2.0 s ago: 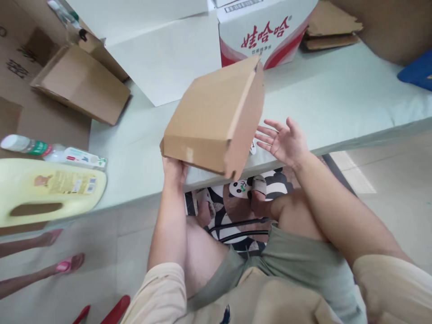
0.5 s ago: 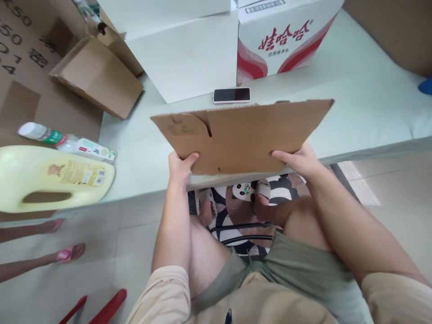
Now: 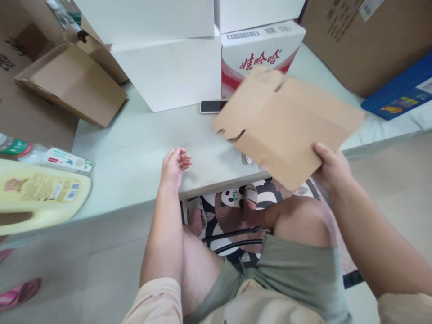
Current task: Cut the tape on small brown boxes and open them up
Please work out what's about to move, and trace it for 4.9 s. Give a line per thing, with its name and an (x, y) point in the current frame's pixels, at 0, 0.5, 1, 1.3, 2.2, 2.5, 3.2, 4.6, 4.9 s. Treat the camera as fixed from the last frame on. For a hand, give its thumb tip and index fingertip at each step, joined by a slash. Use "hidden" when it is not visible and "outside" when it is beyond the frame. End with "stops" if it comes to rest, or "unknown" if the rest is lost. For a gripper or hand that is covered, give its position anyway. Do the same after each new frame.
small brown cardboard box: (287, 126) (382, 42) (298, 70) stops
small brown cardboard box: (76, 86) (76, 86) (76, 86) (76, 86) (90, 94) (170, 133) (213, 148) (218, 146) (216, 145)
left hand: (182, 146)/(185, 153) (188, 147)/(189, 151) (185, 144)/(187, 149) (164, 151)/(169, 155) (124, 156)/(129, 160) (74, 176)/(86, 171) (158, 155)/(177, 139) (183, 148)/(183, 136) (175, 147)/(180, 138)
right hand: (306, 148)/(310, 144) (367, 86)/(367, 90) (281, 114)/(281, 115) (220, 119)/(220, 120) (75, 109)/(74, 105) (161, 120)/(168, 124) (248, 159)/(231, 140) (241, 143)/(242, 131) (246, 141)/(245, 125)

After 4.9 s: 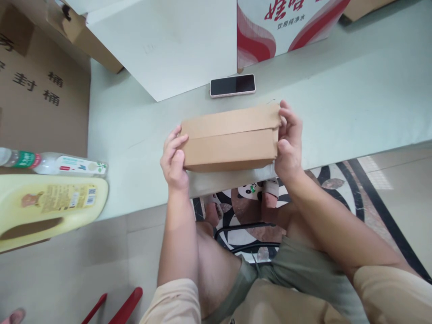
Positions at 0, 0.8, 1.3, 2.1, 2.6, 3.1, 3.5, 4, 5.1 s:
small brown cardboard box: (232, 139) (221, 122) (218, 133) (206, 149) (217, 145) (214, 144) (214, 142) (218, 143) (214, 131)
white utility knife: (272, 140) (272, 140) (272, 140) (271, 137) (321, 140) (259, 180) (247, 174) (256, 161) (266, 144)
left hand: (179, 152)/(184, 139) (185, 151)/(207, 157) (193, 147)/(189, 136) (182, 156)/(190, 138) (197, 158)/(200, 135) (204, 157)/(206, 136) (204, 157)/(206, 136) (200, 159)/(201, 136) (181, 155)/(172, 140)
right hand: (275, 141)/(274, 113) (248, 174)/(238, 139) (238, 170)/(232, 145) (272, 150)/(269, 132) (307, 130)/(309, 134) (241, 182)/(233, 169) (235, 176)/(224, 167) unknown

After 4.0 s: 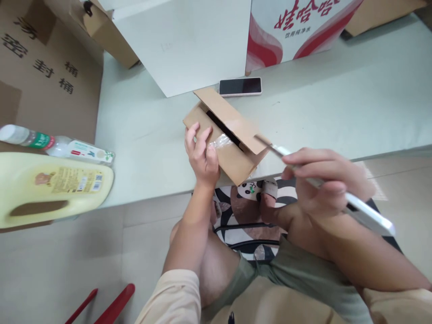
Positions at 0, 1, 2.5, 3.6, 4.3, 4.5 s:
small brown cardboard box: (227, 135) (221, 127) (214, 144) (329, 103) (385, 6) (385, 6)
white utility knife: (259, 156) (267, 147) stops
left hand: (209, 148)/(211, 128) (190, 145)/(181, 132) (172, 142)/(174, 149) (174, 136)/(188, 137) (165, 138)/(177, 141) (161, 145)/(170, 146)

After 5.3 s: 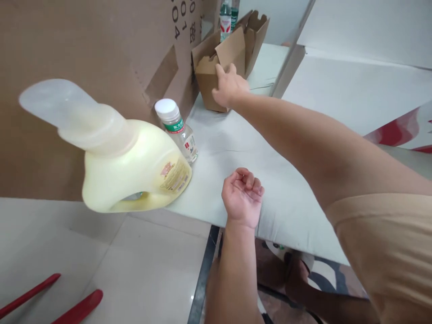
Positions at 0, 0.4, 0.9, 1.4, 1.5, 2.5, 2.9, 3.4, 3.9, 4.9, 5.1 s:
small brown cardboard box: (217, 72) (235, 101) (358, 230) (355, 211) (357, 210) (355, 214) (378, 176) (415, 217) (407, 209) (391, 213) (400, 215)
white utility knife: (392, 231) (392, 231) (392, 231) (392, 231) (392, 231) (392, 231) (392, 231) (392, 231) (392, 231) (389, 214) outside
left hand: (237, 173)/(245, 176) (230, 177)/(236, 178) (370, 214)/(350, 200) (353, 186)/(339, 185) (355, 186)/(341, 185) (383, 255)/(350, 190) (356, 194)/(337, 194) (407, 218)/(394, 186) outside outside outside
right hand: (214, 91)/(217, 71) (255, 113)/(257, 92) outside/(419, 201) outside/(414, 218) outside/(417, 218) outside outside outside outside (398, 226)/(386, 215) outside

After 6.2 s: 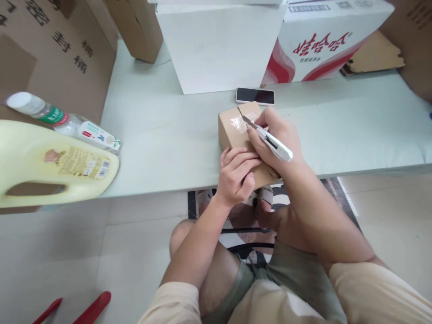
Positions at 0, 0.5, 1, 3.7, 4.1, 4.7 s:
small brown cardboard box: (246, 140) (249, 144) (239, 126) (265, 179) (266, 174) (233, 128)
white utility knife: (269, 140) (334, 140) (287, 141) hidden hidden (308, 135)
left hand: (251, 173)/(262, 164) (242, 172)/(253, 162) (190, 151)/(204, 143) unknown
right hand: (250, 130)/(253, 129) (304, 120)/(309, 120) (287, 148)/(282, 132) (289, 144)/(295, 150) unknown

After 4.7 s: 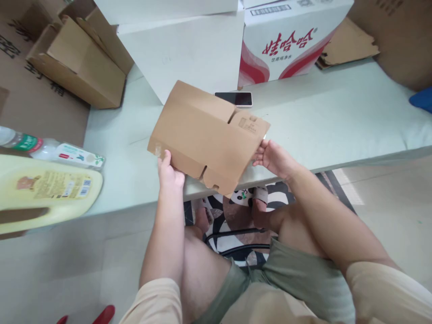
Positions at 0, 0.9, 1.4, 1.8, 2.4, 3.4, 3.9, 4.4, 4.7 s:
small brown cardboard box: (206, 137) (231, 152) (226, 147) (230, 143) (214, 122) (217, 102) (204, 136) (215, 132) (307, 110)
left hand: (168, 147)/(167, 145) (179, 166)/(179, 145) (185, 166)/(180, 143) (189, 160)/(185, 150) (181, 149)/(180, 149) (194, 152)/(205, 142) (208, 159)/(207, 152) (194, 150)/(196, 146) (210, 144)/(219, 141)

